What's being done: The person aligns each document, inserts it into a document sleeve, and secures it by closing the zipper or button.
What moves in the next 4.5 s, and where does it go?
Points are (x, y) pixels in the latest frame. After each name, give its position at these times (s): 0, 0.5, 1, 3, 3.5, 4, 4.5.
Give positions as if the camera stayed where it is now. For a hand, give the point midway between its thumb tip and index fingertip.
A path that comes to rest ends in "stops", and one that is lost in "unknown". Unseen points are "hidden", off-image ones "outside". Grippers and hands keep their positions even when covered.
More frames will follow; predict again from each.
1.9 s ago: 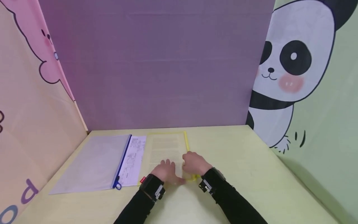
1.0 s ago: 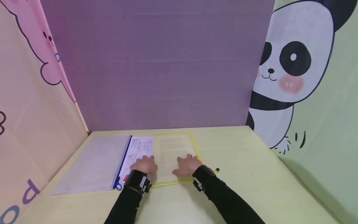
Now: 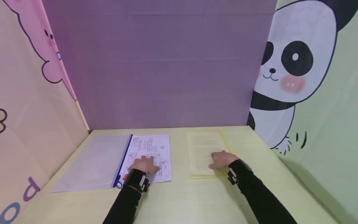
yellow zipper sleeve with text document: (209, 153) (224, 152) (238, 151) stops
left hand: (158, 164) (158, 164) (158, 165) (80, 172) (81, 173) (80, 174) (80, 160)
right hand: (211, 161) (227, 160) (237, 159) (180, 152) (125, 173) (114, 176) (125, 169)

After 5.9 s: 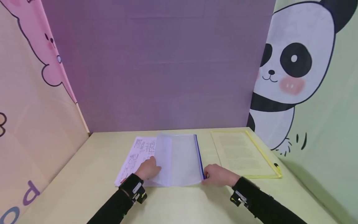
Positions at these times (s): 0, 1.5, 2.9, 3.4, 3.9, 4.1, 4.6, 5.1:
left hand: (158, 164) (181, 176) (176, 178) (176, 178) (176, 178) (176, 178) (176, 178) (177, 175)
right hand: (204, 182) (187, 192) (179, 190) (185, 184) (186, 182) (187, 180) (191, 175) (187, 178)

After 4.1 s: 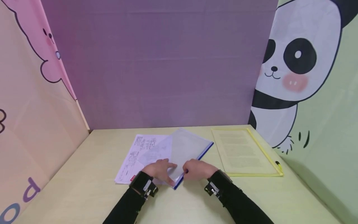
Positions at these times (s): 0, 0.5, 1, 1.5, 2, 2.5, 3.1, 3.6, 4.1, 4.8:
right hand: (187, 177) (191, 173) (188, 175) (184, 178) (187, 176) (191, 173) (197, 169) (200, 166) (198, 167) (202, 166)

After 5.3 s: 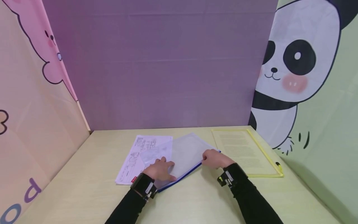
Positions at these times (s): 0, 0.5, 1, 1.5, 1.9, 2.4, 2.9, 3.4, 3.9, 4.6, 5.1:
right hand: (205, 164) (207, 162) (209, 161) (210, 160) (212, 159) (215, 157) (219, 155) (222, 153) (225, 153) (225, 156) (211, 158)

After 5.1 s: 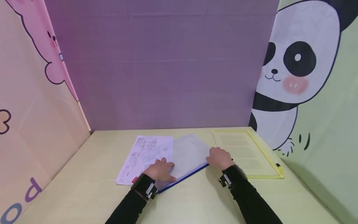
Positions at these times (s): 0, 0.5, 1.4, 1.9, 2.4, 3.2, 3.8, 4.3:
white technical drawing document: (148, 159) (148, 159) (148, 159) (149, 159) (149, 159) (141, 153) (137, 127) (156, 120)
left hand: (177, 173) (175, 171) (146, 159) (136, 165) (135, 165) (124, 152) (127, 133) (140, 129)
right hand: (211, 159) (183, 176) (195, 175) (198, 171) (199, 168) (190, 174) (184, 174) (184, 152)

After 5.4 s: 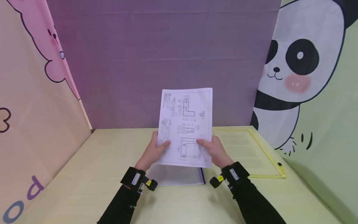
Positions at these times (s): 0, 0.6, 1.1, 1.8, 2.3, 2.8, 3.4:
clear sleeve with blue zipper: (175, 159) (175, 159) (169, 159) (155, 158) (150, 159) (149, 156) hidden
white technical drawing document: (186, 128) (204, 119) (204, 119) (215, 119) (214, 119) (213, 119) hidden
left hand: (168, 136) (173, 160) (170, 170) (152, 168) (169, 175) (166, 176) unknown
right hand: (197, 137) (213, 129) (214, 129) (223, 128) stops

